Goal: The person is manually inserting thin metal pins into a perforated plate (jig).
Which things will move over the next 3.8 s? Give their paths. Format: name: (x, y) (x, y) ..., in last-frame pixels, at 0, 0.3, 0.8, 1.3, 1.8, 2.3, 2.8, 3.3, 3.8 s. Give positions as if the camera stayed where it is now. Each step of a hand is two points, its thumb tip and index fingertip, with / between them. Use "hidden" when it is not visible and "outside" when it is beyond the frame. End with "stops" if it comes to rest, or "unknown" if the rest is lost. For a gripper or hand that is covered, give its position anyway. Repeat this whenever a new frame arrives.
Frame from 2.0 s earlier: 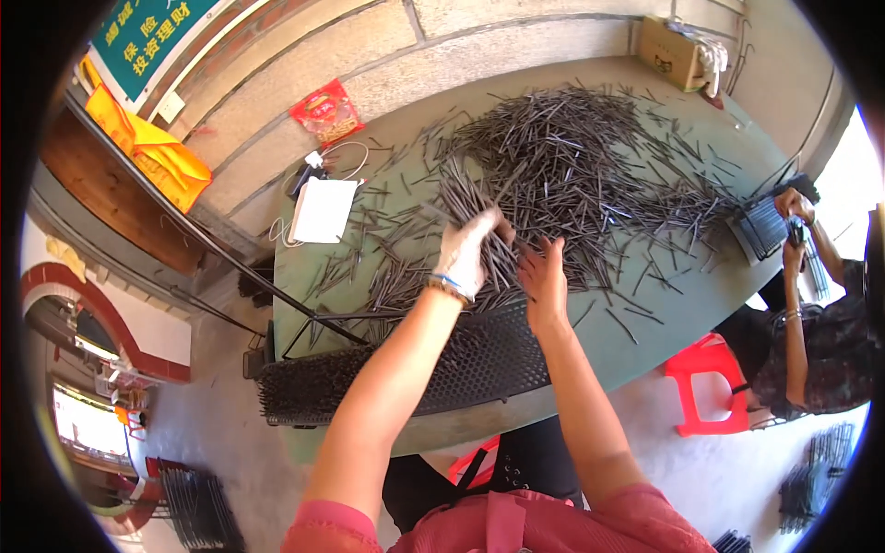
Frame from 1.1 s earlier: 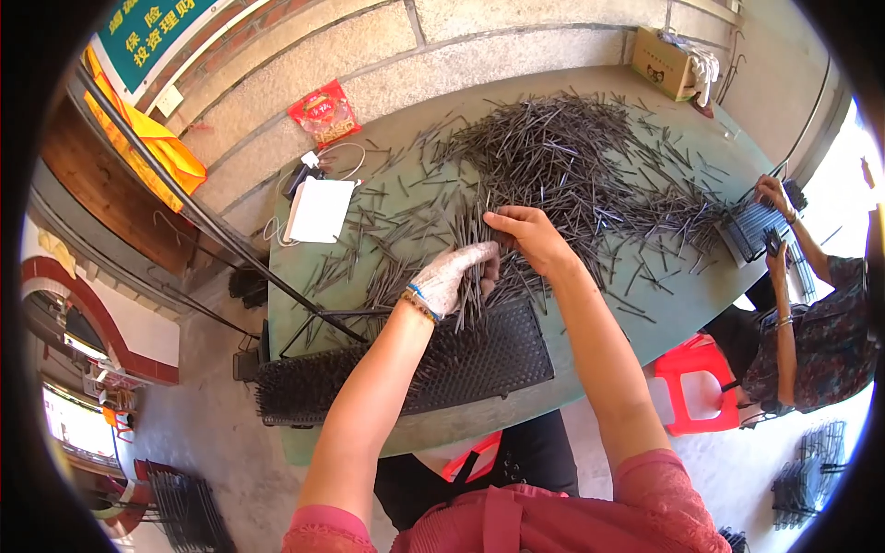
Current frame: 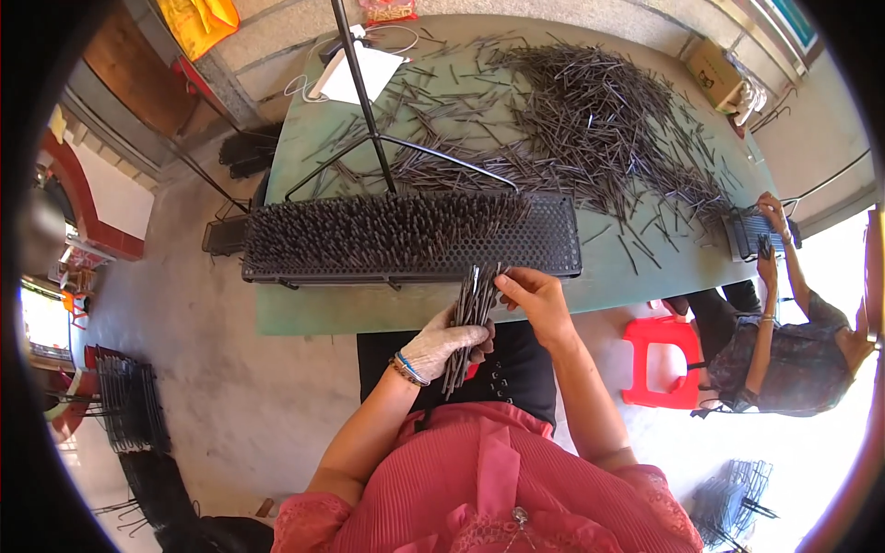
bundle of thin metal pins: (467, 326) (463, 324) (467, 315) (468, 313) (326, 293) (282, 301) (329, 305) (440, 332) (463, 326)
left hand: (485, 329)/(489, 321) (480, 324)/(485, 322) (482, 311)/(488, 300) (484, 314)/(485, 304) (354, 294)/(337, 286) (299, 286)/(271, 289) (336, 304)/(341, 289) (458, 334)/(462, 325) (478, 324)/(485, 310)
right hand: (500, 277)/(497, 275) (500, 274)/(496, 275) (536, 221)/(545, 197) (521, 206)/(527, 188) (522, 209)/(527, 194) (534, 211)/(540, 197) (518, 219)/(518, 208) (476, 259)/(470, 259) (533, 206)/(535, 187)

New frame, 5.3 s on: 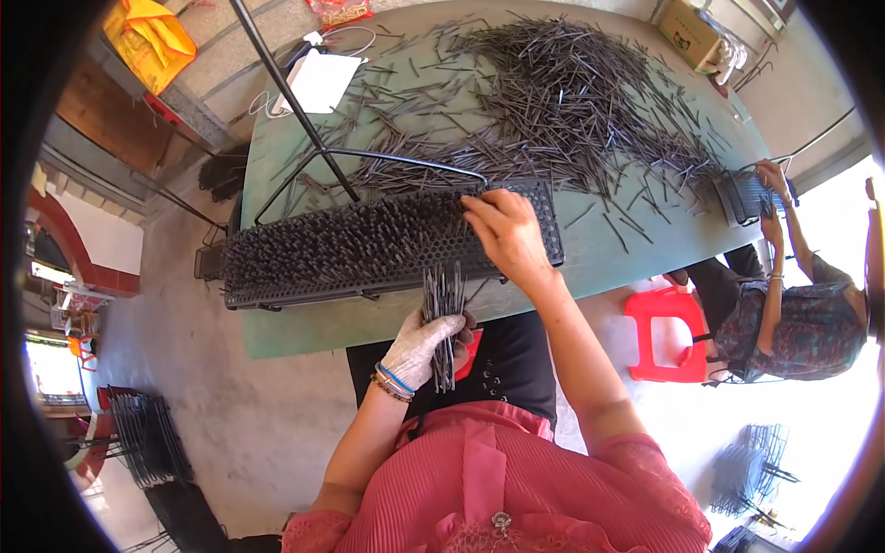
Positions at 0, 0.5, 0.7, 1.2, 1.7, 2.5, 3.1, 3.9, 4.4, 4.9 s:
bundle of thin metal pins: (444, 324) (441, 325) (435, 326) (430, 335) (432, 334) (429, 334) (436, 335) (431, 334) (413, 332) (415, 331)
thin metal pin: hidden (465, 281) (466, 260) hidden hidden hidden hidden hidden hidden hidden
left hand: (458, 317)/(464, 317) (457, 319)/(465, 319) (450, 318)/(458, 319) (445, 322)/(453, 324) (448, 325)/(453, 319) (447, 327)/(454, 315) (456, 334)/(459, 326) (441, 331)/(451, 311) (432, 330)/(436, 321) (430, 329)/(437, 320)
right hand: (471, 218)/(470, 201) (466, 249)/(464, 250) (478, 222)/(474, 221) (460, 210)/(460, 198) (449, 233)/(448, 223) (454, 236)/(452, 224) (450, 257)/(449, 265) (436, 228)/(441, 217) (425, 245)/(425, 230) (420, 242)/(421, 229)

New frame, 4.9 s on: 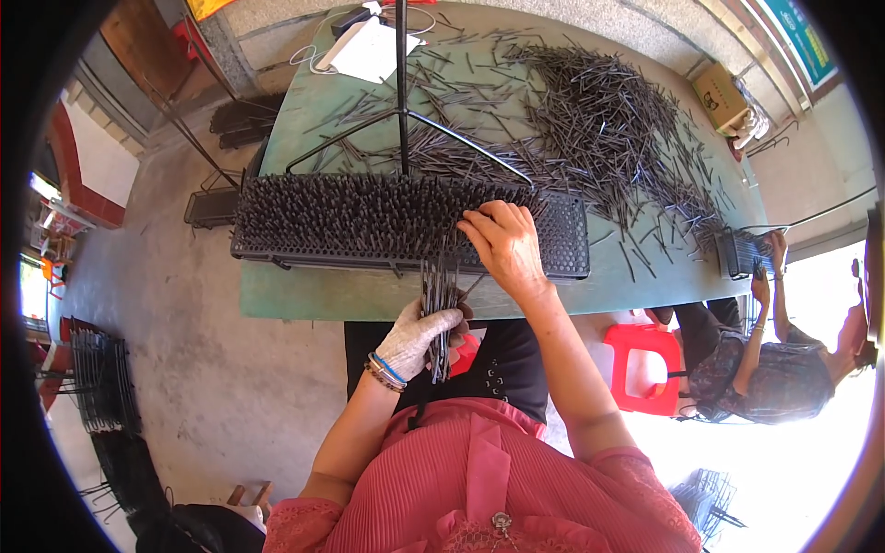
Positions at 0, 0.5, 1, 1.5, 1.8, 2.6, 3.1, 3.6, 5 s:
bundle of thin metal pins: (438, 315) (439, 314) (448, 317) (451, 321) (449, 320) (453, 324) (454, 325) (451, 322) (443, 322)
thin metal pin: hidden (465, 286) (503, 246) hidden hidden hidden hidden hidden hidden
left hand: (456, 315)/(462, 308) (454, 307)/(461, 293) (468, 317)/(474, 298) (470, 315)/(475, 296) (472, 315)/(474, 295) (471, 324)/(480, 305) (472, 324)/(480, 305) (474, 327)/(481, 304) (454, 313)/(466, 303)
right hand: (466, 228)/(470, 216) (472, 264)/(471, 264) (517, 231)/(510, 230) (506, 219)/(515, 211) (499, 221)/(507, 213) (490, 228)/(492, 218) (494, 225)/(495, 212) (474, 262)/(473, 263) (492, 227)/(488, 213)

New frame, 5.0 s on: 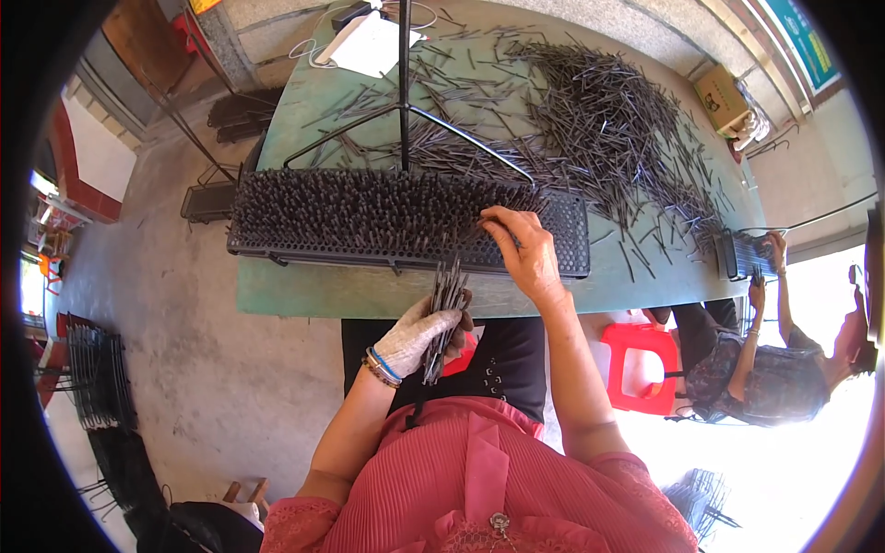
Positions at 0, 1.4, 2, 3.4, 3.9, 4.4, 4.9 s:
bundle of thin metal pins: (442, 321) (443, 322) (445, 322) (430, 321) (308, 287) (329, 283) (402, 305)
left hand: (454, 312)/(465, 302) (458, 315)/(467, 305) (457, 316)/(464, 307) (449, 323)/(453, 303) (331, 278)/(290, 267) (355, 286)/(345, 279) (429, 321)/(423, 315)
right hand: (493, 225)/(489, 211) (491, 228)/(490, 218) (476, 235)/(475, 223) (475, 219)/(478, 209) (471, 230)/(472, 221) (464, 238)/(467, 229) (462, 235)/(465, 227)

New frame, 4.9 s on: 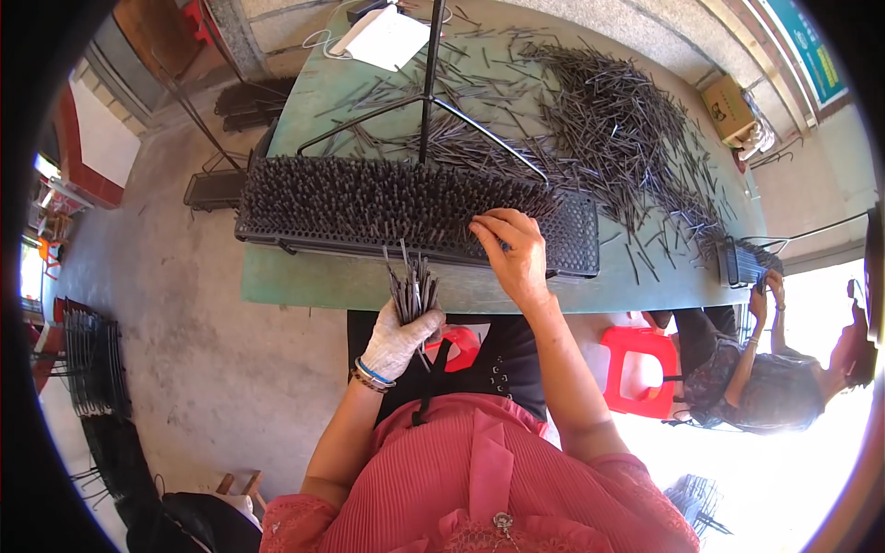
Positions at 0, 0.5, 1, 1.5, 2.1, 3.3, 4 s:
bundle of thin metal pins: (413, 297) (365, 278) (366, 278) (376, 282) (376, 281) (418, 303) (422, 308)
left hand: (440, 315)/(434, 308) (386, 275)/(368, 261) (385, 277)/(366, 267) (392, 280)/(375, 268) (391, 281)/(377, 268) (435, 314)/(444, 309) (433, 317)/(445, 305)
right hand: (477, 229)/(480, 221) (475, 233)/(477, 223) (468, 243)/(478, 242) (476, 232)/(482, 231) (483, 227)/(485, 215) (460, 283)/(463, 277) (474, 224)/(478, 211)

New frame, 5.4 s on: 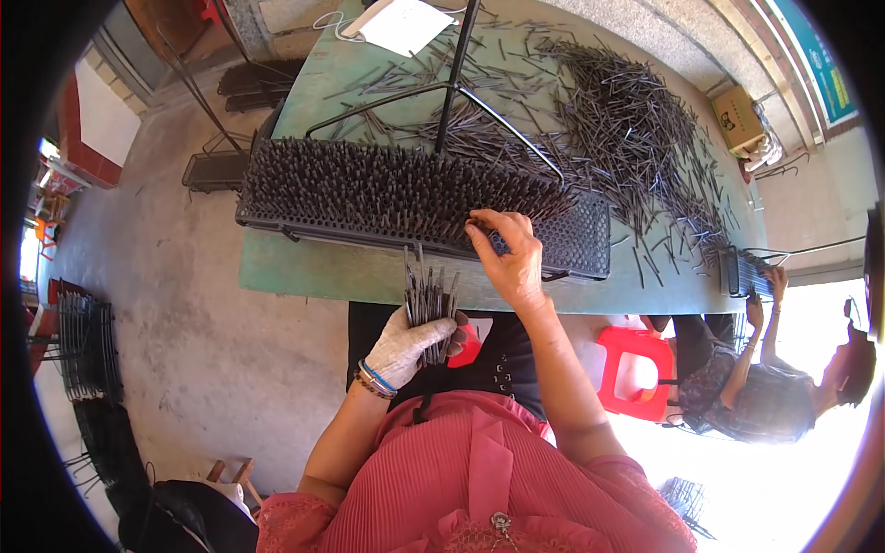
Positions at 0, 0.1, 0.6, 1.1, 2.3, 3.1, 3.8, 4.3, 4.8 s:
bundle of thin metal pins: (430, 307) (430, 307) (432, 307) (449, 303) (452, 310) (456, 306) (468, 294) (471, 308) (493, 319)
left hand: (449, 320)/(456, 318) (449, 320)/(456, 316) (454, 318)/(460, 315) (472, 308)/(472, 304) (468, 319)/(472, 319) (477, 311)/(484, 310) (486, 308)/(489, 301) (488, 324)/(490, 317) (504, 348)/(507, 333)
right hand: (474, 230)/(478, 216) (475, 230)/(479, 216) (474, 243)/(477, 229) (497, 276)/(493, 272) (476, 234)/(474, 215) (479, 287)/(479, 280) (534, 218)/(541, 198) (511, 235)/(511, 218) (509, 275)/(501, 274)

